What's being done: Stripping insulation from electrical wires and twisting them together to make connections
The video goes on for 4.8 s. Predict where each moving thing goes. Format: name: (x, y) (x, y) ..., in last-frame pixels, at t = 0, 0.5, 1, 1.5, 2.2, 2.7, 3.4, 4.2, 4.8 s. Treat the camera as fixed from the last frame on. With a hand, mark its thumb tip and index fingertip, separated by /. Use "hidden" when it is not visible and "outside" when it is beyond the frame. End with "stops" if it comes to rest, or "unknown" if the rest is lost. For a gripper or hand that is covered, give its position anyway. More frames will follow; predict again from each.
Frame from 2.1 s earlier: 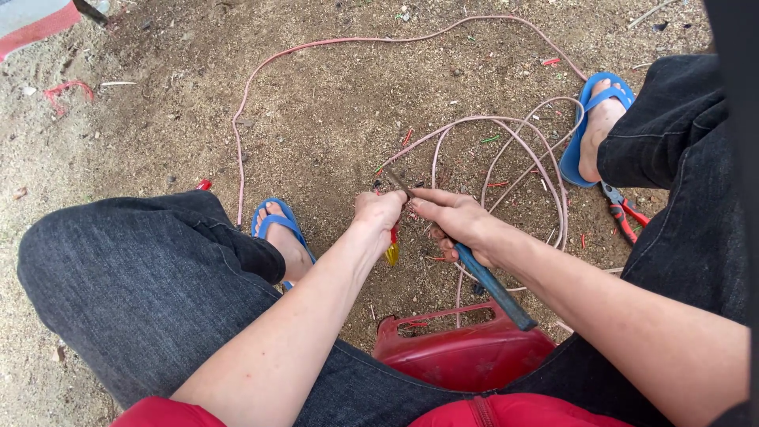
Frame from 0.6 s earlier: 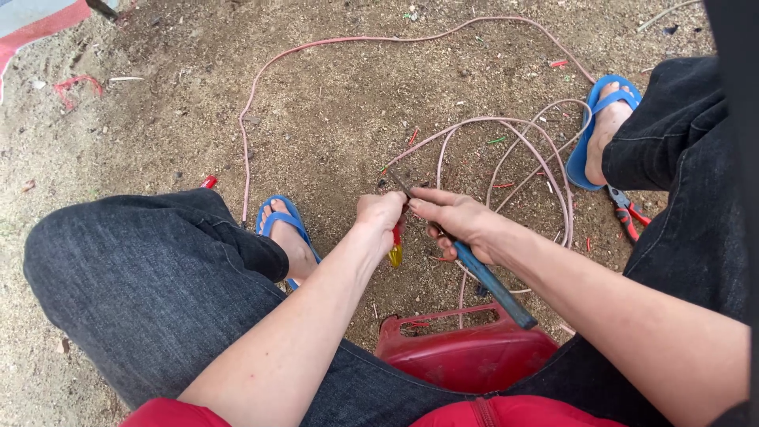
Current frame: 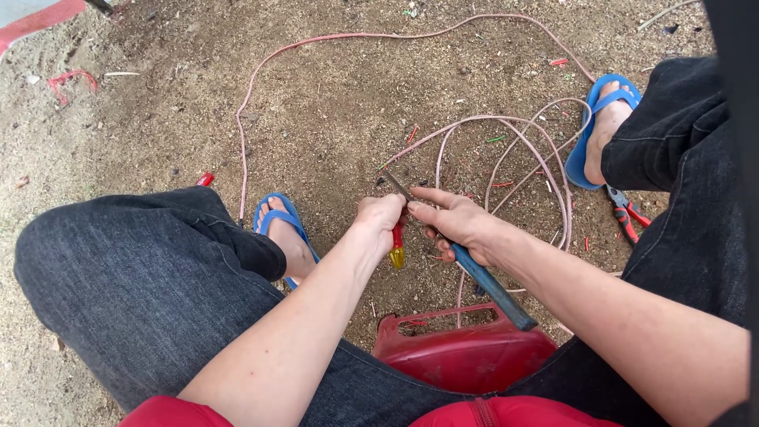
knife with blue handle: (459, 249) (465, 238) (462, 249) (459, 252) (499, 223) (478, 211) (461, 176) (464, 191) (461, 215)
yellow bulb in red socket with wires: (397, 246) (392, 245) (396, 246) (391, 234) (382, 213) (401, 208) (409, 223) (405, 224) (386, 177)
left hand: (406, 204)/(408, 210) (407, 204)/(411, 205) (405, 213)/(401, 214) (402, 202)/(405, 210) (382, 162)/(385, 176) (404, 152)/(406, 152) (426, 168)/(421, 171) (424, 171)/(417, 178) (405, 172)/(411, 171)
right hand: (412, 205)/(414, 191) (421, 190)/(420, 181) (414, 205)/(413, 196) (410, 204)/(408, 194) (476, 176)/(484, 171) (433, 156)/(462, 146) (435, 171)/(444, 109) (428, 163)/(440, 144) (418, 171)/(412, 167)

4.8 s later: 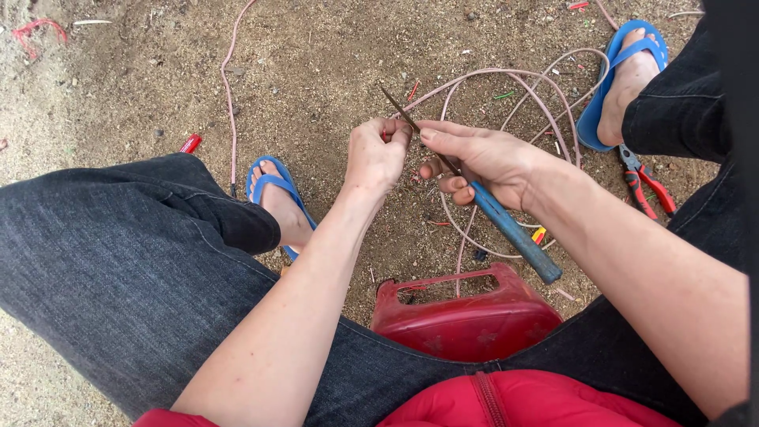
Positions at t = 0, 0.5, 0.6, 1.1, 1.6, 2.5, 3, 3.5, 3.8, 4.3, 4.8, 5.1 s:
knife with blue handle: (468, 181) (472, 187) (468, 190) (528, 157) (496, 170) (482, 167) (483, 166) (483, 170) (485, 169) (494, 166) (486, 162) (486, 169)
yellow bulb in red socket with wires: (387, 139) hidden hidden hidden (398, 186) (409, 195) (409, 194) (406, 200) (407, 201) (406, 187) (396, 195) (396, 202)
left hand: (407, 133)/(414, 132) (408, 136)/(414, 137) (400, 133)/(409, 135) (388, 133)/(391, 131) (388, 126)/(405, 126) (424, 153)/(421, 140) (430, 150)/(423, 137) (427, 157)/(420, 144) (429, 157)/(425, 145) (428, 148)/(430, 141) (427, 163)/(430, 159) (437, 167)/(441, 164)
right hand: (423, 133)/(415, 128) (427, 135)/(417, 123) (423, 136)/(414, 123) (518, 102)/(520, 116) (461, 112)/(485, 107) (438, 139)/(452, 104) (438, 143)/(449, 113) (433, 146)/(450, 114) (437, 149)/(444, 118) (448, 138)/(454, 117) (441, 142)/(454, 110) (440, 148)/(452, 117)

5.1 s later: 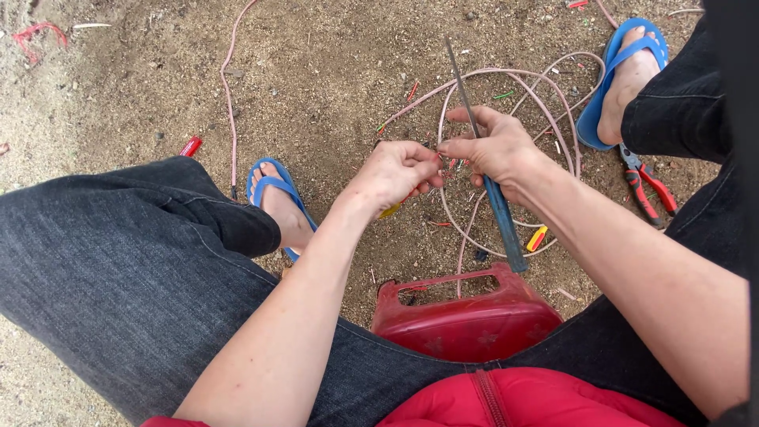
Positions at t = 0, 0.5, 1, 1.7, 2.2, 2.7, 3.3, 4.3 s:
knife with blue handle: (487, 168) (496, 169) (507, 199) (521, 240) (551, 195) (569, 174) (511, 124) (511, 124)
yellow bulb in red socket with wires: (397, 203) (390, 205) (396, 169) (381, 184) (384, 181) (386, 186) (377, 186) (371, 214)
left hand: (438, 167)/(442, 164) (441, 152)/(450, 162) (395, 113)/(416, 109) (393, 133)/(401, 137) (388, 129)/(390, 129) (377, 135)/(379, 126) (366, 132)/(367, 127) (364, 172)/(367, 162)
right hand: (441, 148)/(453, 117) (447, 146)/(452, 123) (465, 155)/(471, 157) (487, 171)/(500, 181) (528, 169)/(552, 170) (547, 156)/(575, 133) (484, 179)/(484, 175) (514, 228)/(514, 235)

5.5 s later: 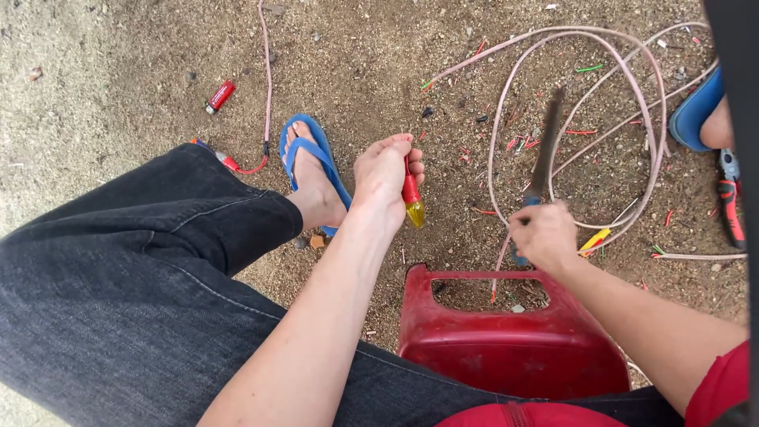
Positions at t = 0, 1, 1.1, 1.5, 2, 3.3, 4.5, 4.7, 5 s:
knife with blue handle: (537, 184) (463, 250) stops
yellow bulb in red socket with wires: (412, 198) (531, 219) (535, 227) (511, 238) (468, 219) (457, 243) (457, 212) (450, 200) (462, 186)
coiled pink electrical cable: (624, 66) (627, 105) (630, 113) outside outside outside (753, 130) (740, 122) (749, 128)
left hand: (408, 143)/(410, 138) (549, 142)/(565, 130) (560, 147)/(573, 135) (533, 161)/(538, 152) (524, 136)/(491, 133) (499, 193)/(489, 178) (458, 153)/(453, 149) (436, 156)/(448, 147) (453, 134)/(462, 113)
right hand: (515, 222)/(507, 219) outside (632, 20)/outside (602, 67)/(608, 73) (501, 199)/(485, 208) (510, 210)/(502, 213) (512, 165)/(506, 155) (506, 171)/(500, 160) (488, 170)/(484, 160)

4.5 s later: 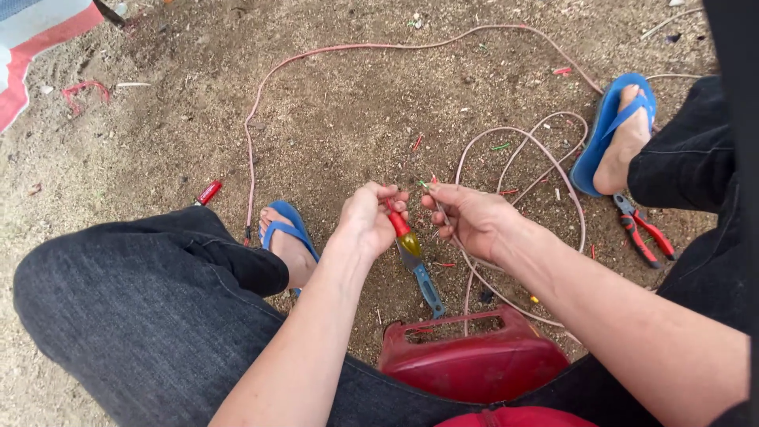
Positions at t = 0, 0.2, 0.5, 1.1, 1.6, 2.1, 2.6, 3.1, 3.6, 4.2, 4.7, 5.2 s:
yellow bulb in red socket with wires: (403, 231) (399, 227) (404, 213) (392, 220) (385, 226) (385, 225) (385, 229) (387, 231) (387, 232) (388, 233) (395, 236) (400, 237)
left hand: (396, 188)/(394, 188) (384, 196)/(392, 190) (391, 177)/(396, 165) (406, 177)/(395, 169) (401, 186)/(399, 174) (402, 185)/(402, 175) (405, 185)/(404, 176) (409, 183)/(406, 179) (409, 180)/(401, 186) (408, 182)/(406, 182) (413, 183)/(410, 189) (410, 180)/(413, 189)
right hand: (430, 189)/(428, 186) (428, 195)/(426, 191) (414, 193)/(413, 190) (416, 182)/(417, 181) (417, 185)/(417, 185) (423, 178)/(424, 181) (423, 179)/(418, 175) (424, 183)/(418, 176) stops

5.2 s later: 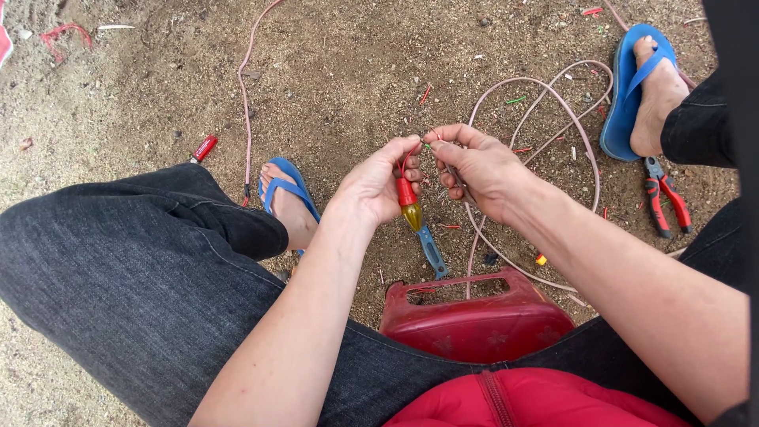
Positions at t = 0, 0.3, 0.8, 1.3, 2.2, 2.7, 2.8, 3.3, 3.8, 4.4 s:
coiled pink electrical cable: (561, 100) (561, 99) (561, 99) (561, 99) (559, 99) (560, 98) (560, 98) (560, 98) (580, 102) (577, 105)
left hand: (421, 138)/(423, 148) (427, 143)/(420, 151) (423, 145)/(415, 148) (425, 143)/(421, 152) (424, 135)/(415, 146) (421, 142)/(413, 146) (422, 144)/(416, 147) (425, 142)/(417, 151) (434, 147)/(426, 156) (435, 153)/(428, 161)
right hand: (432, 145)/(430, 136) (429, 149)/(431, 140) (428, 147)/(428, 140) (429, 149)/(427, 143) (428, 143)/(429, 138) (428, 145)/(429, 138) (427, 144)/(428, 136) (427, 149)/(427, 140) (438, 155)/(441, 150) (439, 165)/(438, 155)

